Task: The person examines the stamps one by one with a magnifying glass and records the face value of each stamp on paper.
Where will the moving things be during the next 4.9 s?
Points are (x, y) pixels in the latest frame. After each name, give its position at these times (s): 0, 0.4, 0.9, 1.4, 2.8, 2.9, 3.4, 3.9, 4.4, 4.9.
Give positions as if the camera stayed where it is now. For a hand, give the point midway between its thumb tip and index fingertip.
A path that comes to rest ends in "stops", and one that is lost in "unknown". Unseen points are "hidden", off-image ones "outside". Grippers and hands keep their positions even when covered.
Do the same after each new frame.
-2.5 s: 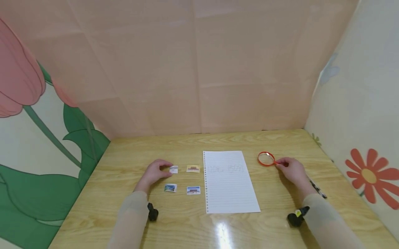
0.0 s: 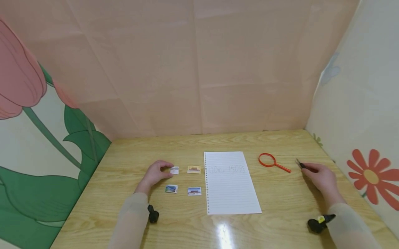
black pen: (311, 176) (301, 173) (280, 177) (258, 177) (234, 174) (234, 174) (231, 176) (230, 176) (229, 176) (229, 180)
left hand: (180, 170) (180, 169) (202, 179) (218, 193) (219, 204) stops
right hand: (310, 166) (299, 163) (275, 163) (254, 166) (227, 179) (227, 179) (225, 182) (226, 181) (225, 182) (225, 186)

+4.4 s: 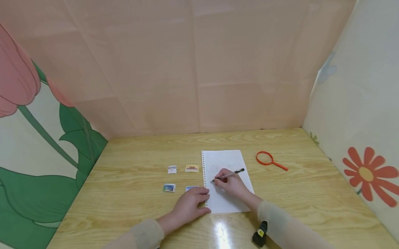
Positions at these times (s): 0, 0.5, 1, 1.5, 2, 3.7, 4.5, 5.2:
black pen: (228, 175) (228, 179) (229, 176) (232, 173) (231, 175) (235, 172) (236, 171) (237, 171)
right hand: (224, 181) (223, 185) (224, 182) (227, 179) (227, 180) (229, 178) (232, 177) (233, 175)

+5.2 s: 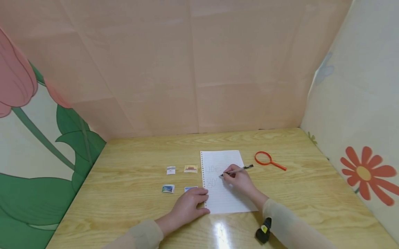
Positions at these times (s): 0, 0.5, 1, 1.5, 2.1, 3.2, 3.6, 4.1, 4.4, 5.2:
black pen: (236, 171) (241, 173) (236, 174) (239, 178) (237, 175) (248, 173) (255, 173) (263, 181) (261, 180) (295, 173)
right hand: (232, 175) (235, 178) (231, 180) (234, 183) (232, 181) (238, 176) (246, 174) (261, 170) (264, 163) (294, 159)

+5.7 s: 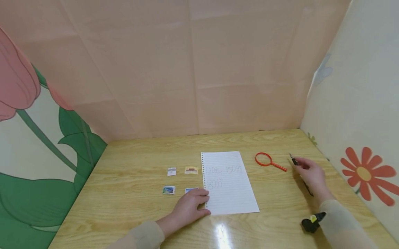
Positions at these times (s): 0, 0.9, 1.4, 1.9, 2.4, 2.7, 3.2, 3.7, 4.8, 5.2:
red magnifying glass: (267, 161) (267, 161) (267, 161) (267, 161) (267, 161) (267, 161) (267, 161) (267, 161) (267, 162) (256, 162)
right hand: (302, 162) (303, 164) (304, 164) (290, 158) (280, 161) (280, 162) (280, 162) (281, 163) (282, 166) (271, 166)

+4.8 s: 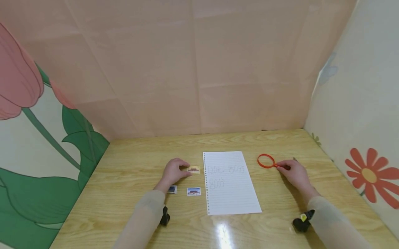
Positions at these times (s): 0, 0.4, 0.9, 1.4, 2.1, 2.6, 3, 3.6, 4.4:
red magnifying glass: (270, 163) (259, 162) (216, 165) (201, 169) (201, 169) (201, 169) (200, 169) (211, 168) (265, 159)
right hand: (285, 167) (273, 166) (231, 167) (215, 170) (214, 170) (214, 170) (214, 170) (225, 169) (278, 163)

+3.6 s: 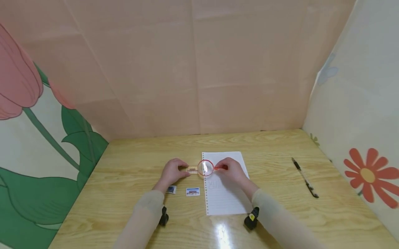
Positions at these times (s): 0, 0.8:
red magnifying glass: (210, 168) (264, 159)
right hand: (224, 170) (277, 163)

